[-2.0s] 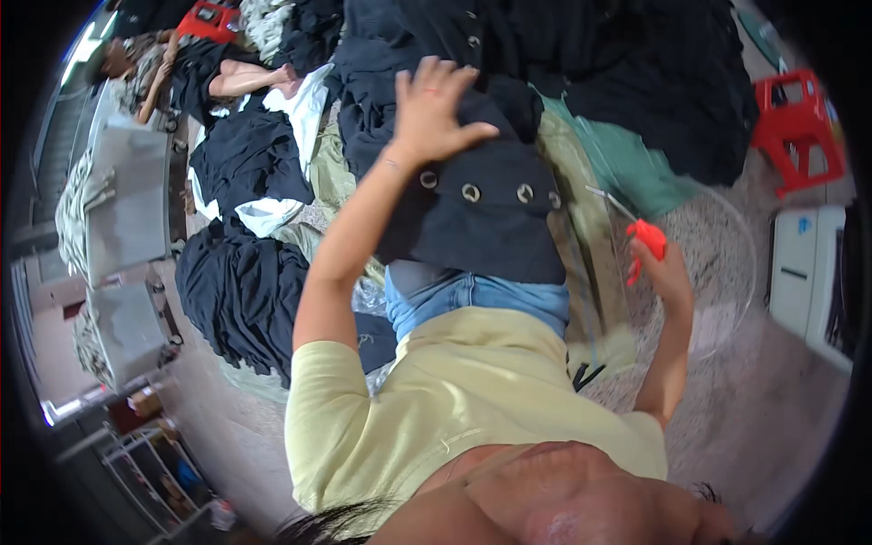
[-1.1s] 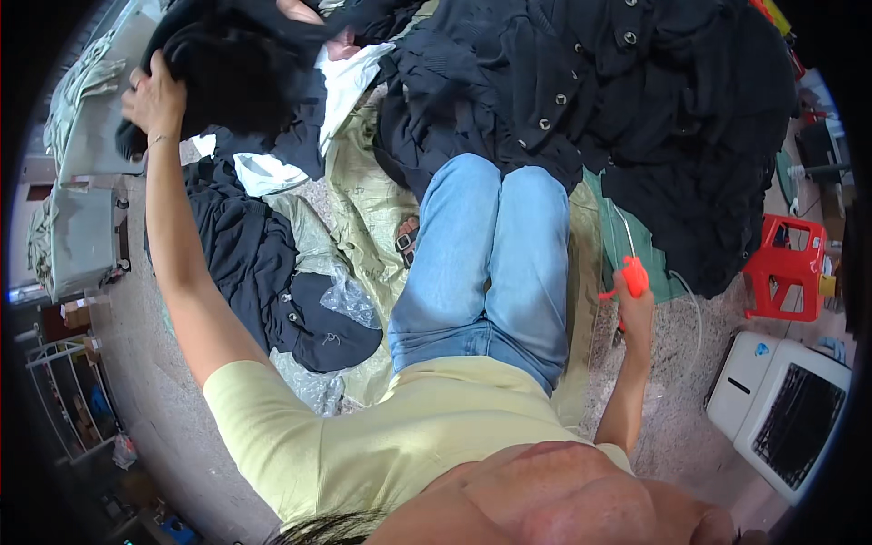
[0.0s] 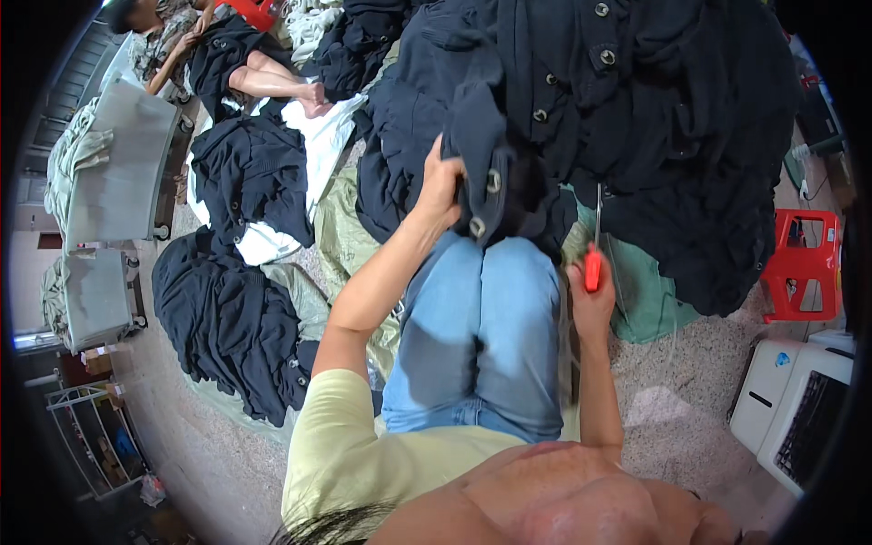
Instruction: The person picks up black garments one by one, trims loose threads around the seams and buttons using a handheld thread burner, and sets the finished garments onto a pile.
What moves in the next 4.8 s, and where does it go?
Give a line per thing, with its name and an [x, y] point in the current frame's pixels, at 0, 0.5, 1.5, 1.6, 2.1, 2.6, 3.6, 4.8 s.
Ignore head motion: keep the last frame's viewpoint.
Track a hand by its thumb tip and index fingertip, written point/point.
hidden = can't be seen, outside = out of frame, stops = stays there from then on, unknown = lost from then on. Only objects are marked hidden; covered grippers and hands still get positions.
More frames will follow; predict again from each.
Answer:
red-handled thread burner: [593, 262] [626, 242] [644, 375] [635, 370] [541, 351] [689, 259] [738, 441] [711, 302]
black buttoned cardigan: [490, 157] outside [465, 359] [465, 359] [463, 357] [453, 306] [451, 353] [493, 254]
right hand: [568, 271]/[591, 250] [513, 229]/[657, 184] [623, 378]/[633, 365] [616, 376]/[628, 363] [534, 367]/[541, 336] [665, 265]/[685, 248] [700, 396]/[725, 381] [699, 310]/[734, 293]

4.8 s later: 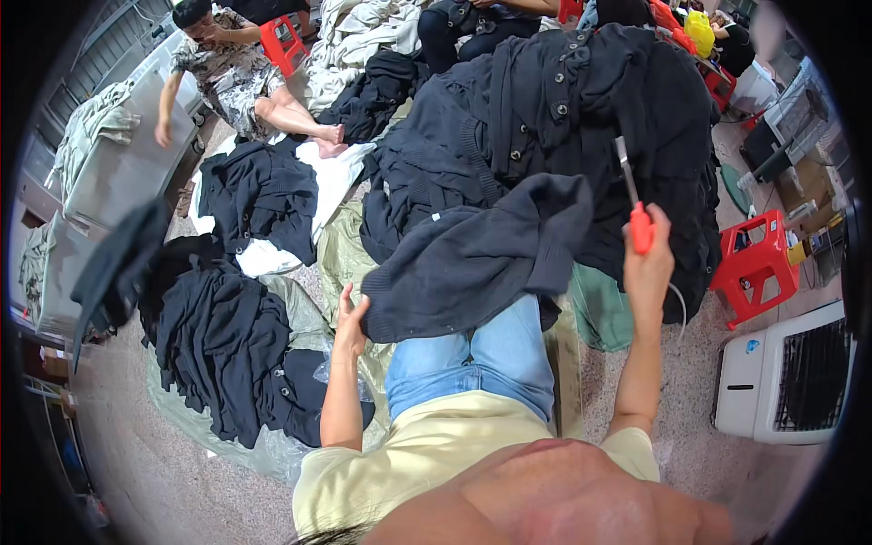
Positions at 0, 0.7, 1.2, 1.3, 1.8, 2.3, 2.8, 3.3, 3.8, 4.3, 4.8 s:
red-handled thread burner: [638, 215] [514, 314] [452, 344] [454, 340] [498, 313] [527, 240] [507, 353] [448, 306] [449, 313] [464, 321] [496, 344]
black buttoned cardigan: [477, 259] [459, 269] [451, 278] [455, 275] [468, 257] [461, 254] [450, 276] [456, 262] [457, 268] [461, 268] [467, 278]
left hand: [367, 298]/[364, 287] [370, 318]/[364, 298] [362, 327]/[355, 311] [356, 321]/[352, 309] [385, 293]/[409, 302] [368, 283]/[383, 278] [323, 251]/[319, 247] [362, 281]/[344, 244] [348, 279]/[348, 256] [358, 277]/[369, 268] [385, 290]/[400, 286]
right hand: [631, 222]/[651, 206] [510, 332]/[518, 318] [457, 357]/[478, 345] [460, 354]/[480, 341] [495, 327]/[508, 317] [525, 261]/[533, 230] [509, 375]/[505, 351] [448, 320]/[468, 311] [446, 324]/[468, 318] [462, 334]/[486, 330] [495, 354]/[511, 348]

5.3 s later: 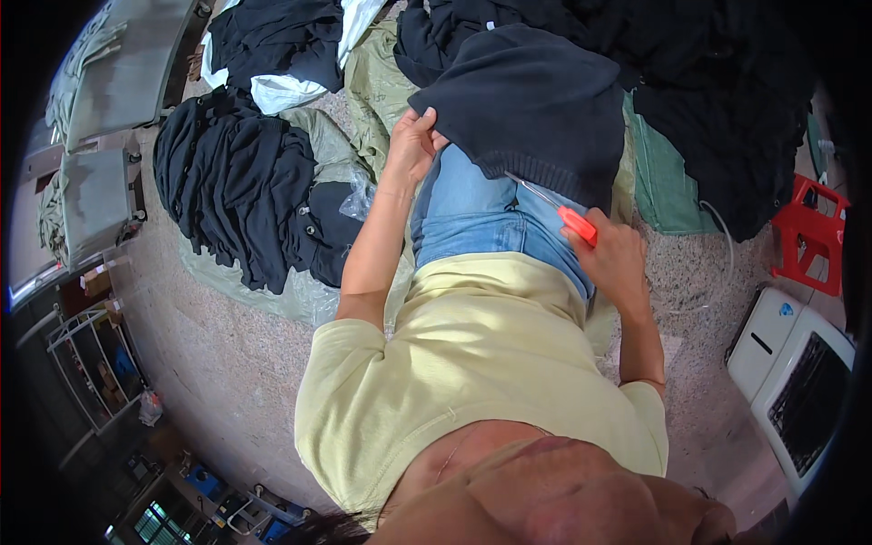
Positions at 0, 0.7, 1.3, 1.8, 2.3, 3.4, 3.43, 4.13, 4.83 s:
red-handled thread burner: [568, 217] [674, 217] [686, 203] [677, 179] [671, 217] [532, 152] [533, 153] [580, 209] [611, 248]
black buttoned cardigan: [531, 109] [561, 103] [665, 130] [547, 126] [531, 135] [530, 114] [530, 115] [538, 125] [542, 131]
left hand: [431, 108]/[439, 100] [474, 83]/[471, 60] [684, 117]/[725, 131] outside [469, 87]/[464, 63] [447, 102]/[441, 83] [447, 101]/[441, 83] [473, 128]/[469, 109] [507, 155]/[512, 139]
right hand: [569, 230]/[590, 230] [661, 214]/[668, 210] [650, 199]/[688, 195] [644, 184]/[684, 170] [647, 219]/[663, 207] [525, 169]/[552, 172] [527, 170]/[553, 173] [570, 223]/[590, 223] [600, 258]/[612, 251]

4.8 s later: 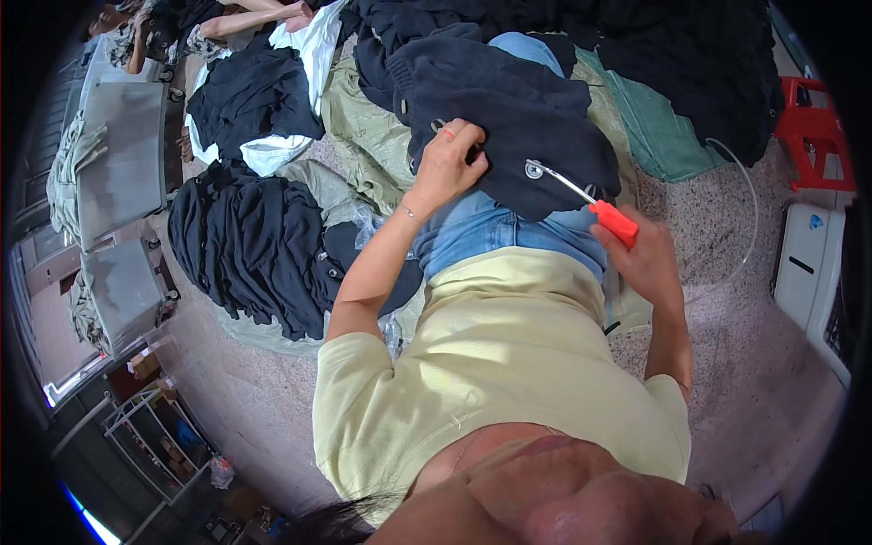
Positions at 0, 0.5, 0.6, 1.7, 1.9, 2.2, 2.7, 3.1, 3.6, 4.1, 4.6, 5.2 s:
red-handled thread burner: [604, 214] [588, 212] [585, 215] [615, 230] [616, 216] [664, 187] [668, 201] [638, 213] [674, 229] [655, 240] [680, 210] [668, 141]
black buttoned cardigan: [504, 120] [503, 120] [505, 120] [512, 121] [513, 120] [511, 130] [516, 125] [513, 127] [511, 123] [510, 125] [503, 126] [301, 35]
left hand: [480, 155]/[478, 137] [475, 155]/[470, 136] [474, 155]/[469, 136] [522, 172]/[520, 153] [521, 157]/[523, 141] [490, 85]/[506, 77] [553, 144]/[560, 125] [534, 140]/[538, 120] [572, 174]/[582, 162] [566, 171]/[574, 153] [472, 147]/[519, 67] [144, 60]/[148, 36]
right hand: [595, 228]/[607, 216] [580, 229]/[598, 221] [579, 231]/[597, 223] [607, 245]/[627, 244] [614, 227]/[629, 218] [650, 192]/[660, 191] [654, 208]/[658, 196] [627, 229]/[640, 227] [664, 235]/[669, 224] [647, 252]/[661, 252] [666, 216]/[672, 205] [651, 145]/[656, 140]

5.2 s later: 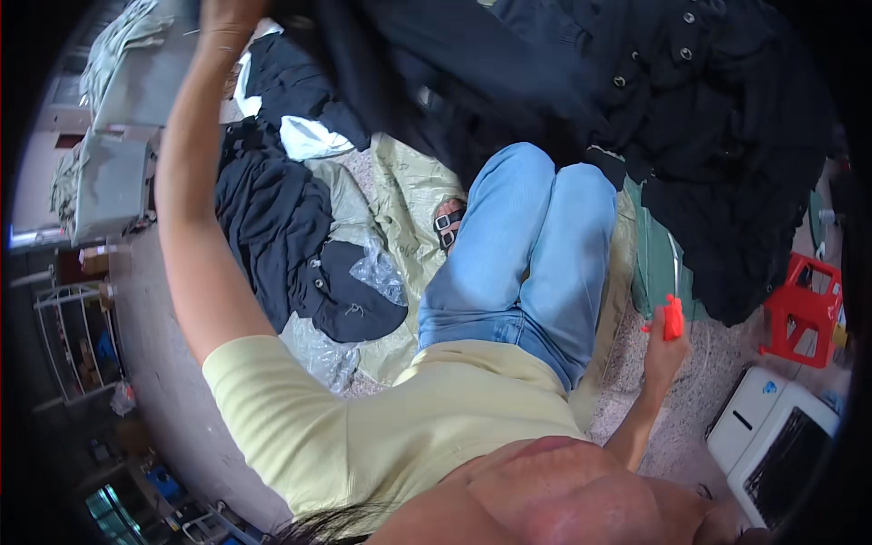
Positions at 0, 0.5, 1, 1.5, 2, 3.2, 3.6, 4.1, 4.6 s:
red-handled thread burner: [673, 309] [644, 276] [644, 257] [626, 130] [735, 115] [592, 295] [508, 278] [482, 263] [484, 265]
black buttoned cardigan: hidden [555, 65] [552, 55] [600, 88] [572, 120] [524, 209] [497, 206] [500, 203] [514, 203]
left hand: outside [528, 106]/[521, 104] [560, 76]/[560, 70] [606, 82]/[614, 78] [299, 49]/outside [395, 213]/[392, 200] [383, 201]/[372, 169] [400, 215]/[395, 180] [394, 211]/[393, 184]
right hand: [658, 308]/[663, 303] [631, 274]/[639, 267] [630, 254]/[644, 247] [587, 144]/[633, 122] [712, 145]/[740, 92] [576, 309]/[585, 289] [502, 293]/[518, 281] [481, 276]/[506, 274] [483, 279]/[505, 275]

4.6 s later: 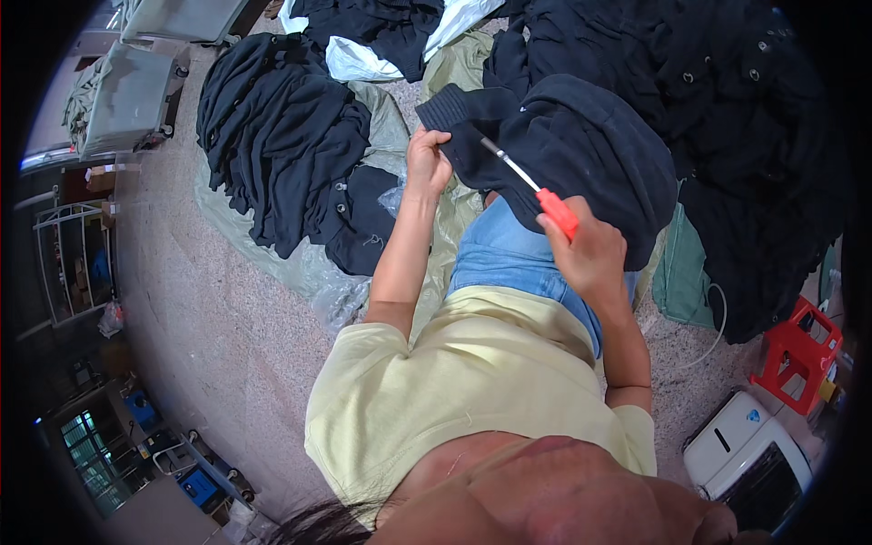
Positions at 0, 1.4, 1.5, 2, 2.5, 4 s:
red-handled thread burner: [549, 203] [564, 179] [564, 184] [577, 204] [585, 235] [697, 287]
black buttoned cardigan: [579, 153] [577, 148] [576, 149] [580, 156] [581, 161] [598, 165]
left hand: [447, 138]/[451, 112] [470, 134]/[450, 70] [466, 135]/[447, 71] [461, 140]/[456, 114] [471, 161]/[461, 128] [572, 203]/[602, 194]
right hand: [547, 217]/[568, 218] [555, 191]/[583, 197] [556, 196]/[584, 202] [572, 217]/[593, 221] [582, 254]/[603, 253] [684, 285]/[693, 279]

